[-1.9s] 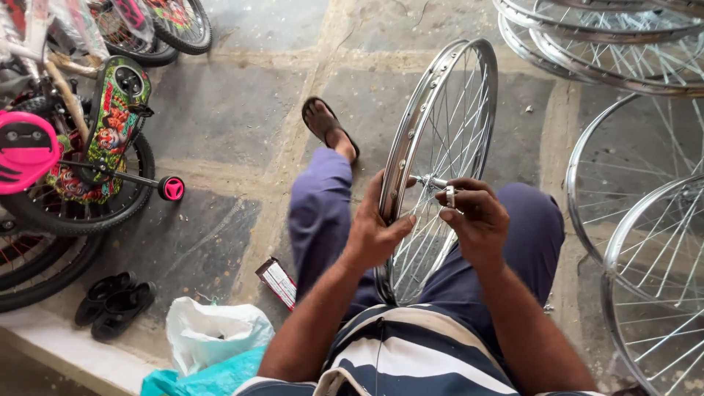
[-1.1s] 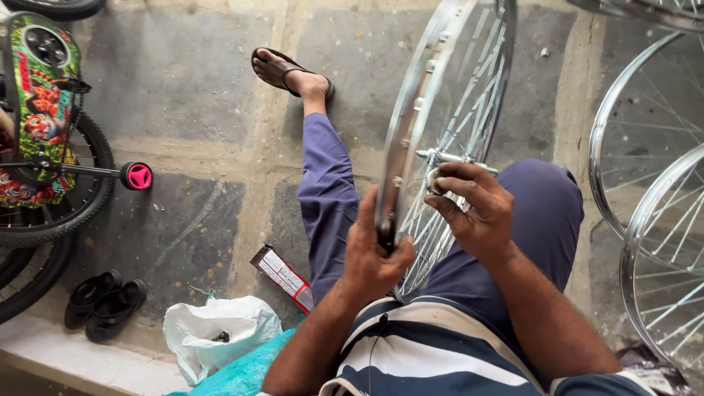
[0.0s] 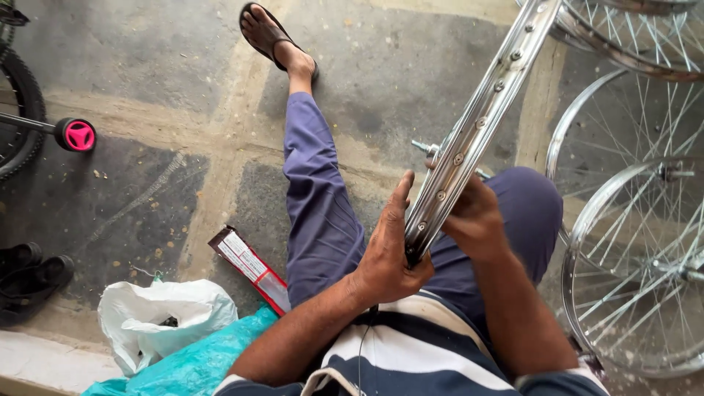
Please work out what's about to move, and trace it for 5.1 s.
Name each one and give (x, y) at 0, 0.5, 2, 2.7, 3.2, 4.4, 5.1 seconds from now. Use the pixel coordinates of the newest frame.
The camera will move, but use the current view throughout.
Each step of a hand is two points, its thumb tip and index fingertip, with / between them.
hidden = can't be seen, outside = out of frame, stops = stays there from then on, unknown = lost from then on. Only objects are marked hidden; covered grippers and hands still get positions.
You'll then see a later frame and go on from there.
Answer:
chrome spoked bicycle wheel: (464, 143) (465, 145) (485, 150) (490, 153) (486, 139) (464, 143) (467, 144)
left hand: (417, 254)/(400, 184) (419, 257)/(404, 187) (450, 248)/(423, 163) (452, 227)/(436, 145) (438, 241)/(432, 171) (440, 248)/(397, 164) (444, 251)/(404, 164)
right hand: (441, 211)/(450, 181) (453, 204)/(458, 183) (466, 208)/(479, 180) (475, 198)/(473, 181) (475, 189)/(474, 174) (465, 201)/(473, 176) (452, 203)/(454, 174)

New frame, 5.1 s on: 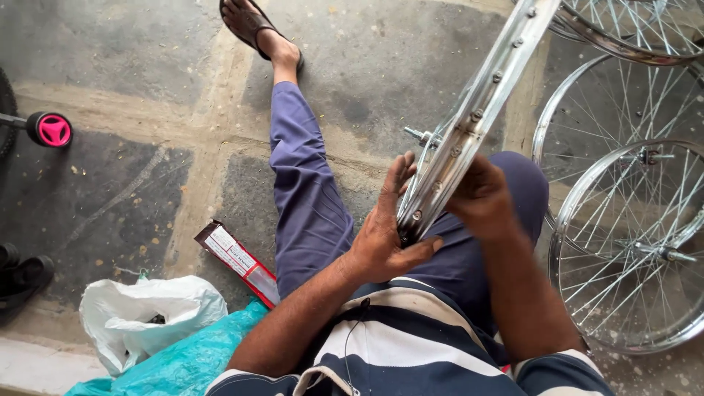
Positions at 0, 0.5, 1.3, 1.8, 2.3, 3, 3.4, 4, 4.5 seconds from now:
chrome spoked bicycle wheel: (462, 136) (476, 143) (467, 146) (458, 143) (463, 144) (461, 145) (500, 144) (524, 147) (518, 141)
left hand: (439, 244)/(398, 157) (457, 211)/(451, 123) (430, 245)/(417, 160) (419, 245)/(396, 156) (421, 249)/(402, 158) (453, 202)/(447, 103) (448, 237)/(454, 159) (498, 235)/(466, 146) (485, 240)/(470, 150)
right hand: (445, 196)/(447, 167) (459, 204)/(452, 177) (449, 207)/(453, 182) (431, 209)/(431, 179) (441, 209)/(439, 179) (479, 191)/(485, 167) (484, 180)/(481, 166) (469, 182)/(478, 162) (467, 183)/(478, 155)

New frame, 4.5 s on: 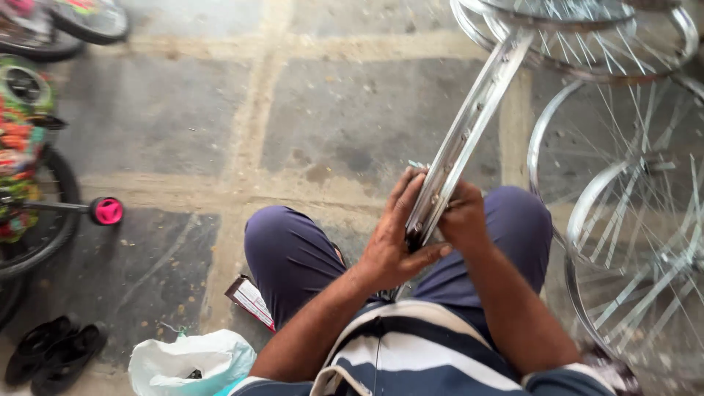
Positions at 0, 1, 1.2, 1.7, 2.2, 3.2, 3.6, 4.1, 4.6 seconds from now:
chrome spoked bicycle wheel: (456, 160) (422, 151) (418, 150) (413, 148) (414, 149) (409, 152) (409, 149) (415, 150) (417, 153)
left hand: (448, 252)/(417, 174) (419, 255)/(391, 174) (416, 253)/(386, 174) (413, 251)/(382, 173) (418, 239)/(382, 157) (394, 250)/(363, 177) (389, 249)/(353, 174) (391, 251)/(359, 179) (392, 254)/(364, 178)
right hand: (435, 202)/(438, 175) (429, 202)/(432, 172) (416, 210)/(413, 187) (425, 209)/(425, 178) (429, 201)/(436, 162) (414, 203)/(413, 185) (407, 201)/(408, 177) (404, 215)/(396, 193) (422, 216)/(413, 186)

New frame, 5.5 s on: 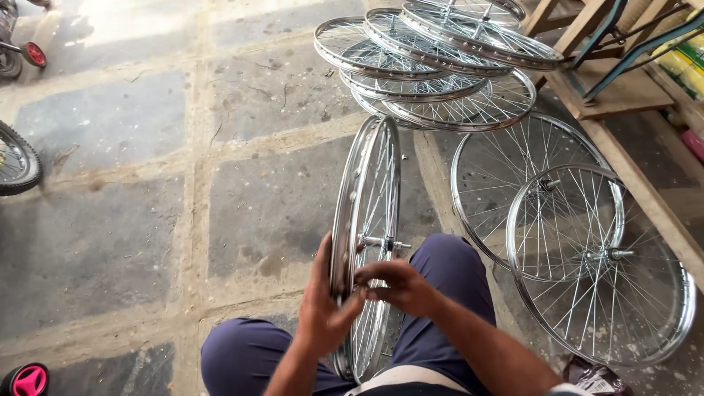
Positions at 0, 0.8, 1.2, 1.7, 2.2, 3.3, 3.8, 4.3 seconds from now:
chrome spoked bicycle wheel: (368, 242) (349, 228) (345, 228) (346, 227) (348, 225) (349, 231) (354, 227) (357, 231)
left hand: (361, 290)/(325, 233) (372, 304)/(310, 246) (371, 307)/(311, 244) (370, 310)/(312, 247) (372, 311)/(316, 248) (377, 282)/(320, 218) (365, 304)/(325, 244) (374, 315)/(312, 252)
right hand: (367, 282)/(358, 271) (361, 277)/(352, 251) (369, 273)/(364, 247) (362, 269)/(355, 248) (363, 272)/(355, 253) (383, 271)/(381, 239) (380, 266)/(378, 254) (362, 282)/(354, 257)

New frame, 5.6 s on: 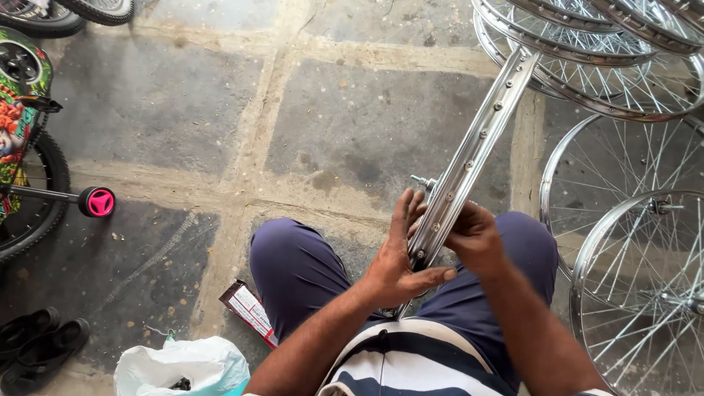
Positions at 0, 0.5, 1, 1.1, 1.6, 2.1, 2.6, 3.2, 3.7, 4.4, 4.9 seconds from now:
chrome spoked bicycle wheel: (462, 181) (462, 175) (459, 174) (460, 173) (453, 171) (447, 182) (433, 179) (439, 176) (443, 175) stops
left hand: (451, 277)/(402, 187) (454, 278)/(402, 187) (451, 279)/(405, 185) (450, 278)/(404, 186) (447, 273)/(405, 180) (433, 232)/(418, 154) (433, 268)/(400, 192) (434, 273)/(413, 189) (437, 276)/(417, 192) stops
right hand: (435, 230)/(433, 207) (434, 240)/(430, 217) (441, 233)/(443, 201) (436, 224)/(440, 196) (440, 233)/(445, 205) (455, 208)/(458, 193) (431, 222)/(437, 201) (430, 230)/(432, 205) (440, 223)/(446, 196) (446, 217)/(444, 198) (434, 234)/(443, 202)

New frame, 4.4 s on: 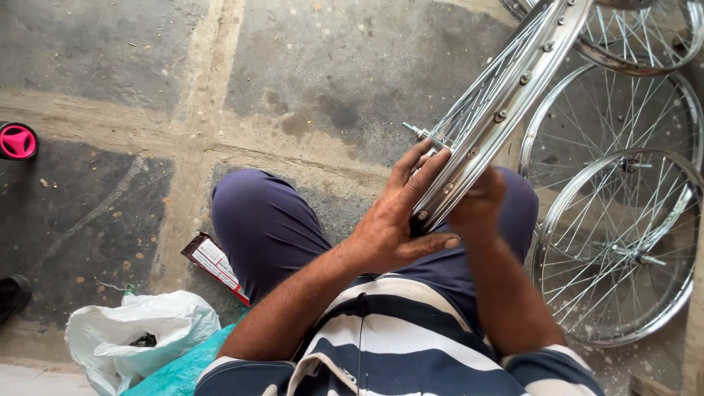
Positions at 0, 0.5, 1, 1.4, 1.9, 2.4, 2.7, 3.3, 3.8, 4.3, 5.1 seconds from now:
chrome spoked bicycle wheel: (475, 134) (477, 136) (468, 138) (478, 150) (508, 147) (486, 136) (489, 135) (487, 137) (481, 136) (479, 135) (486, 134)
left hand: (457, 247)/(442, 154) (455, 250)/(441, 156) (449, 245)/(433, 155) (492, 196)/(482, 94) (465, 235)/(449, 147) (457, 231)/(425, 134) (460, 233)/(426, 134) (458, 236)/(422, 136) (452, 239)/(420, 141) (452, 238)/(420, 141) (460, 233)/(430, 135)
right hand: (459, 180)/(460, 158) (445, 198)/(459, 163) (445, 202)/(441, 178) (464, 198)/(466, 183) (468, 191)/(459, 179) (446, 198)/(451, 172) (440, 205)/(441, 169) (437, 197)/(440, 171) (459, 195)/(459, 171) (440, 195)/(447, 161) (450, 196)/(460, 171)

